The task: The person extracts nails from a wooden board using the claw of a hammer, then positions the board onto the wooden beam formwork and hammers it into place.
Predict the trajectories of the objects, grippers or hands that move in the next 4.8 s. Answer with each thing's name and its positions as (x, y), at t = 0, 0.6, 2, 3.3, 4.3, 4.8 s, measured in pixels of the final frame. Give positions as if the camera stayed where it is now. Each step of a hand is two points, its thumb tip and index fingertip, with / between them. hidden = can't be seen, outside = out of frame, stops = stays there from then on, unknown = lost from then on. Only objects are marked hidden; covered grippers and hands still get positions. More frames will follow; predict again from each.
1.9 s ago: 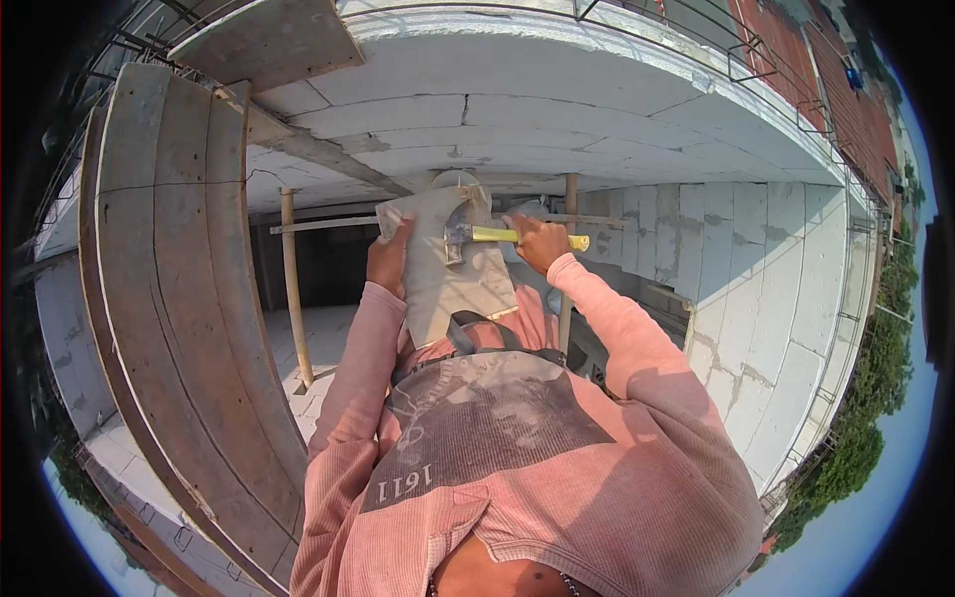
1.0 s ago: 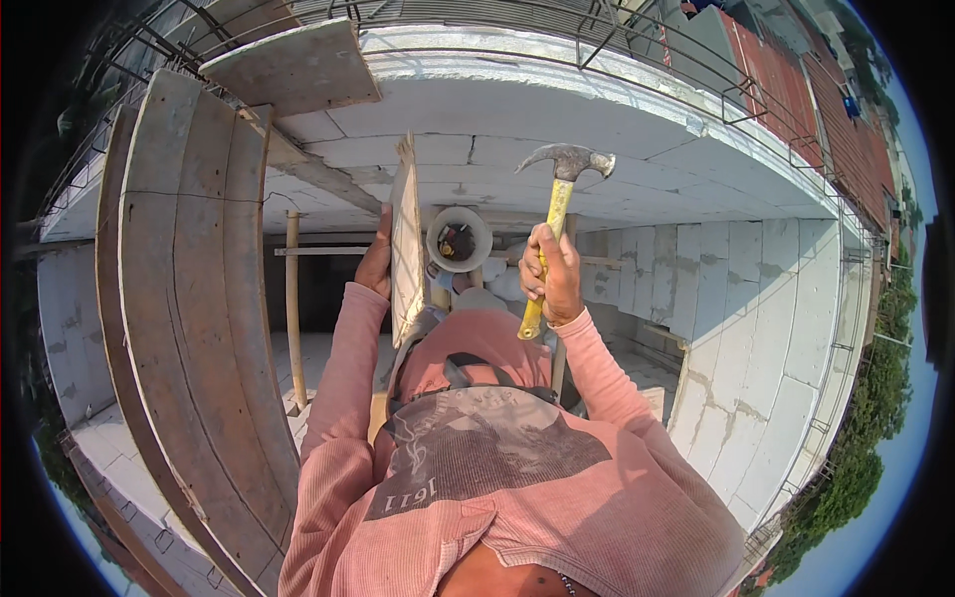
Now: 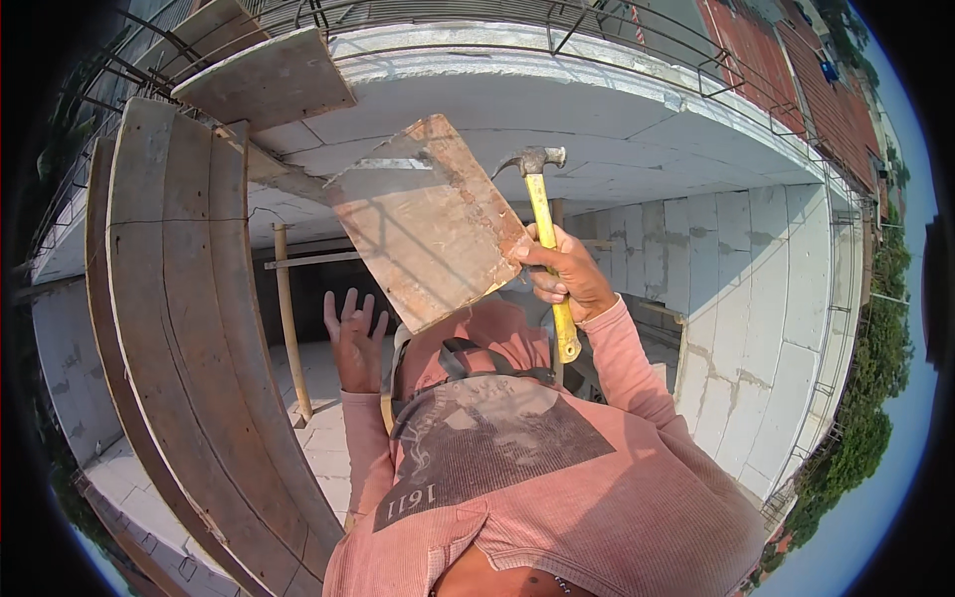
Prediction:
yellow-handled claw hammer: (543, 224) (517, 231) (527, 238) (547, 234) (559, 254) (559, 237)
small plywood board with chipped corner: (427, 224) (389, 258) (398, 245) (403, 218) (428, 202) (435, 193)
left hand: (359, 309)/(333, 283) (348, 280)/(357, 262) (357, 264)/(361, 248) (372, 236)/(364, 227) (385, 220)/(371, 201) (390, 214)/(400, 195)
right hand: (523, 253)/(523, 239) (515, 247)/(508, 257) (521, 262)/(526, 277) (519, 246)/(530, 268) (527, 285)/(554, 304) (517, 277)/(542, 288)

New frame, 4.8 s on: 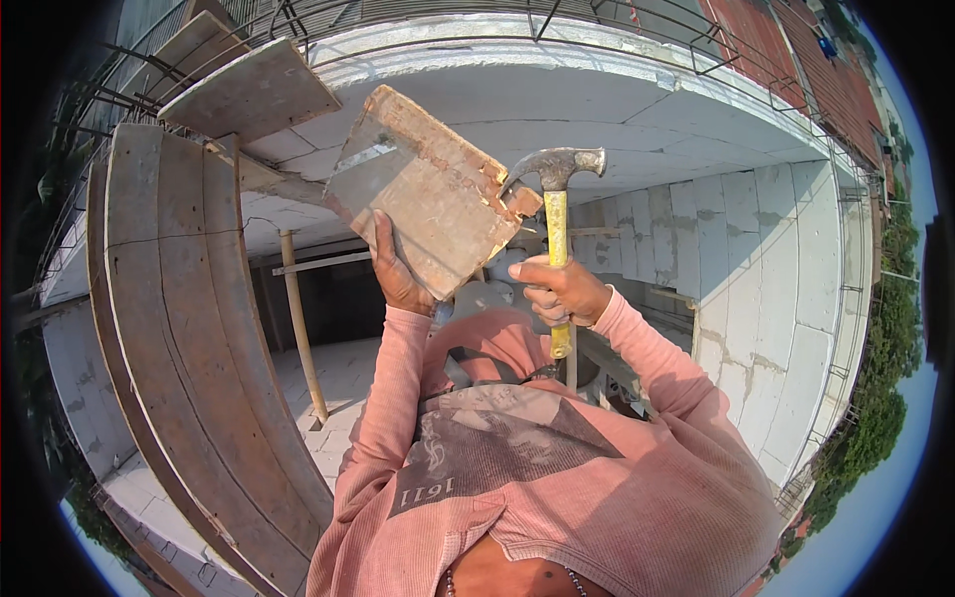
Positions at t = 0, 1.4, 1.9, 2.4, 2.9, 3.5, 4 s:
yellow-handled claw hammer: (557, 228) (616, 238) (614, 234) (546, 262) (597, 257) (558, 340) (644, 282)
small plywood board with chipped corner: (428, 191) (462, 205) (515, 245) (417, 242) (386, 250) (561, 222) (567, 212)
left hand: (384, 214)/(394, 195) (421, 216)/(427, 201) (471, 236)/(510, 243) (398, 244)/(384, 233) (352, 254)/(386, 238) (519, 216)/(533, 209) (542, 214)/(547, 217)
right hand: (515, 271)/(541, 281) (592, 227)/(564, 223) (569, 255)/(564, 271) (553, 280)/(560, 275) (602, 260)/(568, 277) (571, 262)/(558, 253) (644, 268)/(624, 272)

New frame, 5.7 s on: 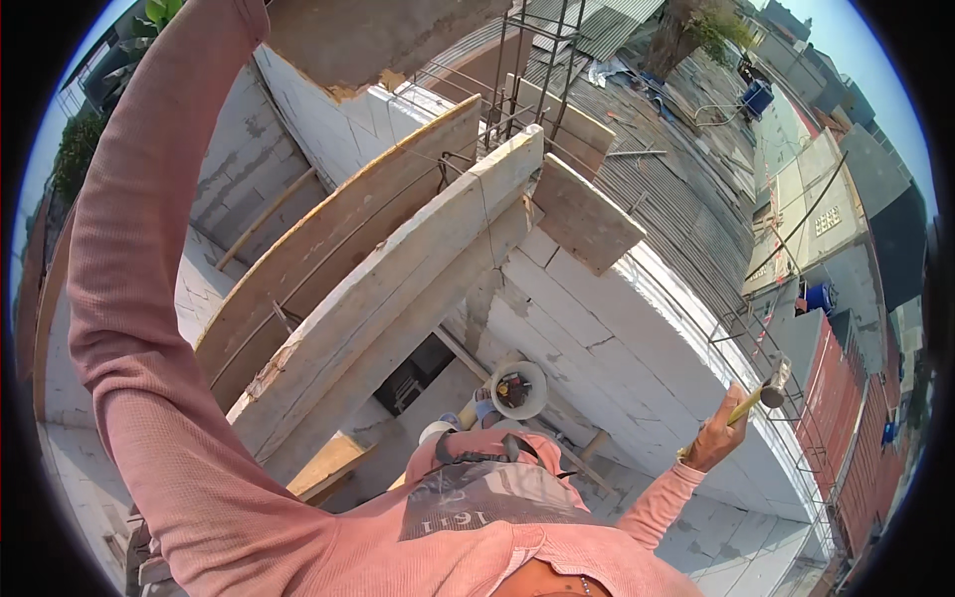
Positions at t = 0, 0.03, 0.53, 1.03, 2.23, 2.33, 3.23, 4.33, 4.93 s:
yellow-handled claw hammer: (746, 406) (741, 393) (752, 323) (737, 318) (762, 322) (762, 323) (760, 325) (752, 320) (744, 323)
small plywood board with chipped corner: (373, 33) (341, 35) (351, 72) (395, 119) (406, 111) (411, 111) (427, 116) (435, 115) (433, 110)
left hand: outside outside (326, 31)/(325, 58) (407, 85)/(375, 105) (413, 99)/(404, 95) (417, 93)/(409, 89) (434, 98)/(422, 89) (433, 101)/(427, 76) (446, 100)/(438, 78)
right hand: (731, 388)/(726, 381) (733, 381)/(729, 374) (746, 300)/(743, 297) (733, 302)/(738, 297) (742, 306)/(758, 305) (743, 305)/(760, 304) (743, 305)/(757, 303) (738, 301)/(749, 295) (735, 306)/(748, 296)

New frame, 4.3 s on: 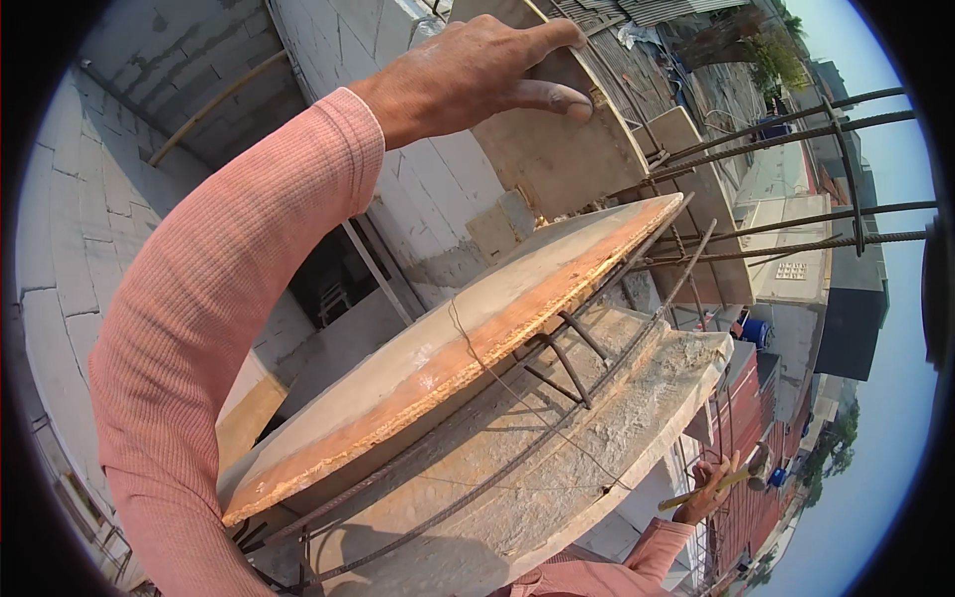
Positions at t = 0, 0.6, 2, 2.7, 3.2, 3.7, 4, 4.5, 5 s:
yellow-handled claw hammer: (728, 481) (721, 475) (719, 505) (675, 551) (639, 553) (611, 543) (603, 542) (599, 541) (580, 562)
small plywood board with chipped corner: (555, 134) (552, 118) hidden (707, 501) (559, 496) (545, 509) (535, 510) (515, 496) (519, 516)
left hand: (569, 111)/(571, 48) (592, 121)/(583, 58) unknown
right hand: (728, 465)/(737, 451) (723, 463)/(735, 450) (718, 494)/(702, 492) (675, 560)/(671, 544) (641, 564)/(621, 542) (616, 551)/(585, 546) (608, 551)/(579, 548) (596, 549)/(578, 544) (554, 576)/(543, 583)

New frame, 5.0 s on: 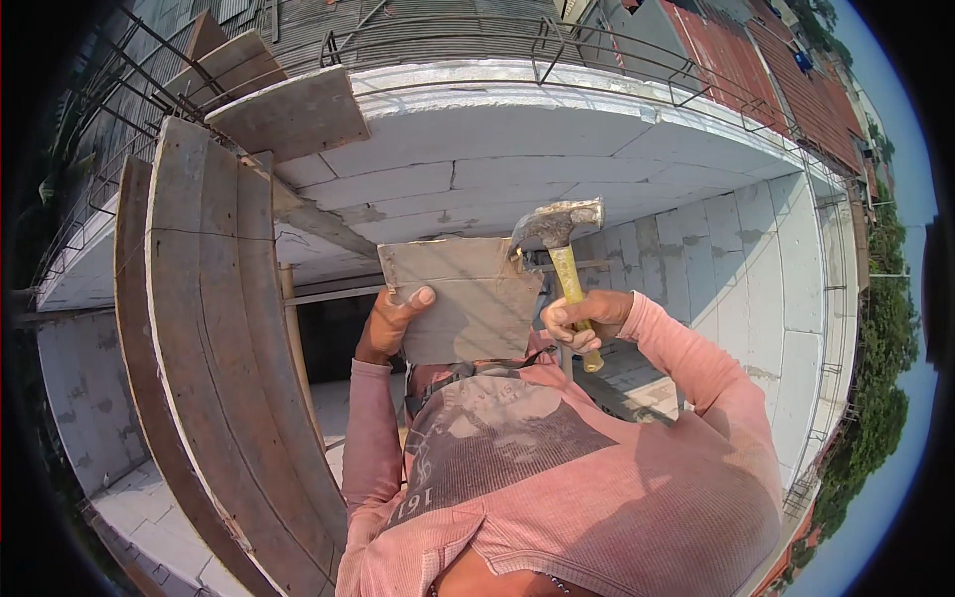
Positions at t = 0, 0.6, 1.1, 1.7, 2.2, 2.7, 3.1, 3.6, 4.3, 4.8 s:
yellow-handled claw hammer: (567, 269) (567, 253) (535, 245) (565, 236) (509, 205) (522, 206) (532, 225) (524, 246) (556, 233) (553, 234)
small plywood board with chipped corner: (461, 298) (466, 302) (442, 293) (425, 288) (419, 322) (395, 248) (394, 248) (396, 248) (409, 212) (421, 216)
left hand: (427, 290)/(431, 277) (438, 293)/(435, 280) (402, 281)/(412, 272) (413, 268)/(450, 263) (397, 314)/(458, 304) (373, 296)/(384, 268) (363, 277)/(365, 254) (369, 273)/(379, 253) (386, 243)/(380, 220) (404, 244)/(399, 227)
right hand: (552, 312)/(573, 330) (541, 270)/(549, 272) (517, 278)/(538, 292) (534, 268)/(554, 289) (484, 264)/(474, 221) (486, 242)/(487, 221) (538, 247)/(528, 279) (520, 275)/(530, 301) (517, 261)/(532, 283) (539, 261)/(546, 282)

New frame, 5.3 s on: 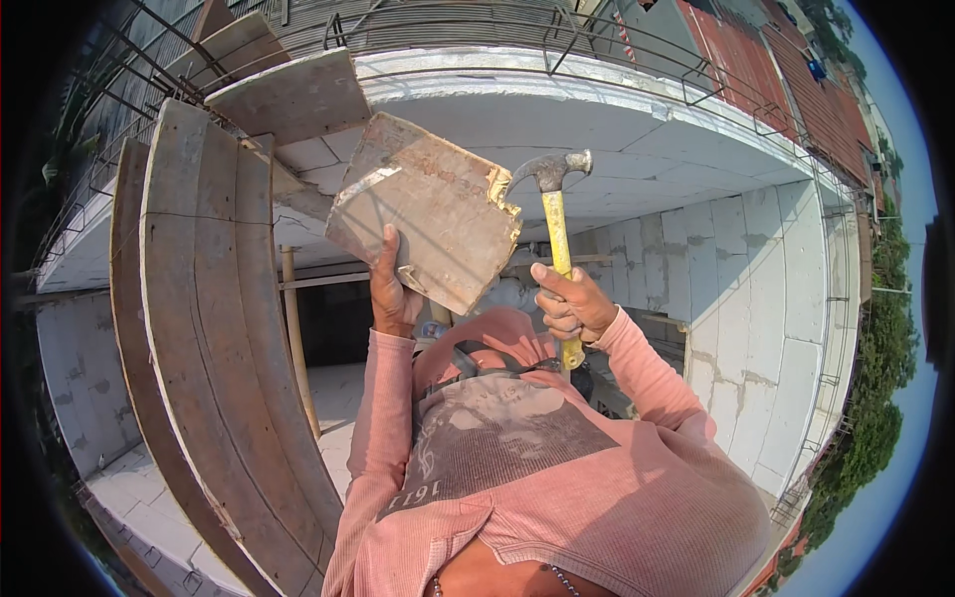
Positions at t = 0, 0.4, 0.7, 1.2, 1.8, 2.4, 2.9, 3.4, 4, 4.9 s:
yellow-handled claw hammer: (557, 231) (549, 245) (561, 247) (558, 237) (587, 218) (553, 200) (599, 229) (581, 249) (558, 254) (562, 219)
small plywood board with chipped corner: (425, 210) (434, 224) (425, 215) (434, 211) (450, 202) (459, 209) (450, 218) (443, 213) (471, 220) (486, 243)
left hand: (389, 231)/(397, 212) (394, 242)/(413, 222) (389, 241)/(387, 220) (403, 237)/(410, 216) (422, 219)/(435, 206) (433, 228)/(428, 210) (412, 233)/(421, 213) (413, 229)/(413, 209) (447, 224)/(464, 218) (457, 241)/(460, 227)
right hand: (537, 262)/(565, 293) (524, 292)/(555, 313) (533, 294)/(562, 313) (526, 272)/(534, 291) (553, 227)/(540, 231) (536, 240)/(537, 227) (608, 247)/(584, 277) (582, 270)/(571, 303) (552, 273)/(565, 278) (548, 258)/(556, 257)

